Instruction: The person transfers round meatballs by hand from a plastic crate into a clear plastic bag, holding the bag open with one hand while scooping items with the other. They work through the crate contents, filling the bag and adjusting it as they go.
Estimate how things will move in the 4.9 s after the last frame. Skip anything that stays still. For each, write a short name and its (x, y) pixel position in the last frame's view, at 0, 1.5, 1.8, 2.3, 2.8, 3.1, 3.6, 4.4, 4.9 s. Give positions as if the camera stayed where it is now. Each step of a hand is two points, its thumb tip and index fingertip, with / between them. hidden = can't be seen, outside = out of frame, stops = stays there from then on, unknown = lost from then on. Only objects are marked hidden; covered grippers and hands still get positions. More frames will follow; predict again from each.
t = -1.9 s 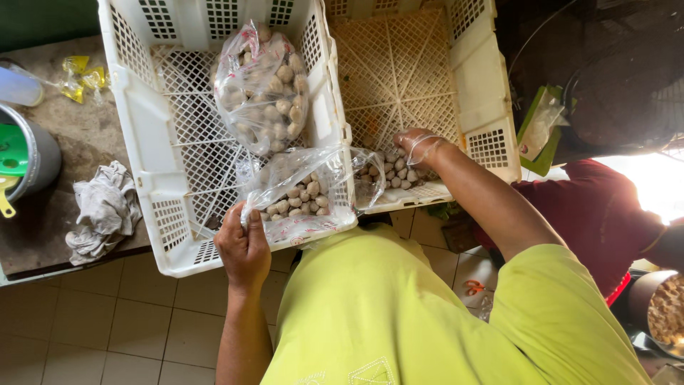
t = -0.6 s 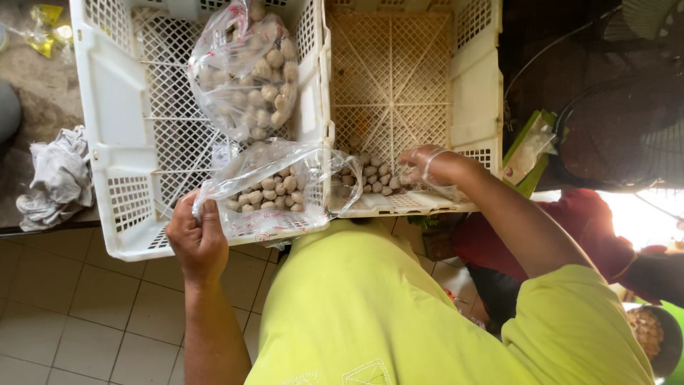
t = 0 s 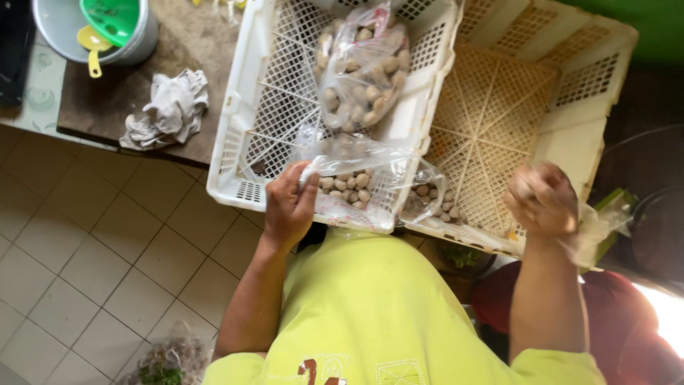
left hand: (315, 174)/(314, 166) (336, 176)/(335, 171) (331, 171)/(325, 162) (306, 172)/(300, 164) (324, 171)/(317, 160) (336, 175)/(333, 160) (330, 169)/(332, 164) (293, 171)/(299, 169) (278, 164)/(285, 166)
right hand: (546, 190)/(538, 184) (462, 191)/(468, 185) (451, 199)/(448, 190) (434, 153)/(440, 131) (426, 172)/(414, 158) (436, 169)/(436, 155) (514, 192)/(513, 188) (504, 210)/(504, 204) (420, 185)/(421, 148)

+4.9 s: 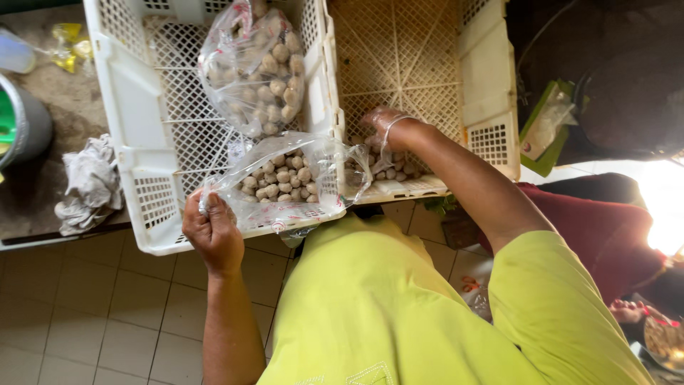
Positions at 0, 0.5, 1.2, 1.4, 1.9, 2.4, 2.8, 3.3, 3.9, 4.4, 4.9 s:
open clear plastic bag partly filled with meatballs: (281, 179) (277, 180) (282, 180) (283, 177) (290, 179) (289, 180) (288, 183) (288, 181) (290, 180) (296, 179) (270, 176)
left hand: (212, 194)/(219, 192) (205, 197)/(212, 196) (214, 198)/(220, 195) (217, 194)/(224, 191) (250, 177)/(251, 169) (255, 174)/(257, 170) (257, 180)/(255, 174) (254, 180)/(251, 172) (252, 180)/(250, 175) (270, 179)/(268, 174) (281, 190)/(276, 177)
right hand: (372, 154)/(359, 119) (364, 173)/(345, 158) (412, 153)/(400, 137) (400, 155)/(397, 134) (389, 157)/(381, 147) (389, 157)/(390, 155) (386, 162)/(385, 150) (358, 185)/(341, 174) (412, 168)/(408, 147) (426, 143)/(428, 128) (443, 135)/(448, 128)

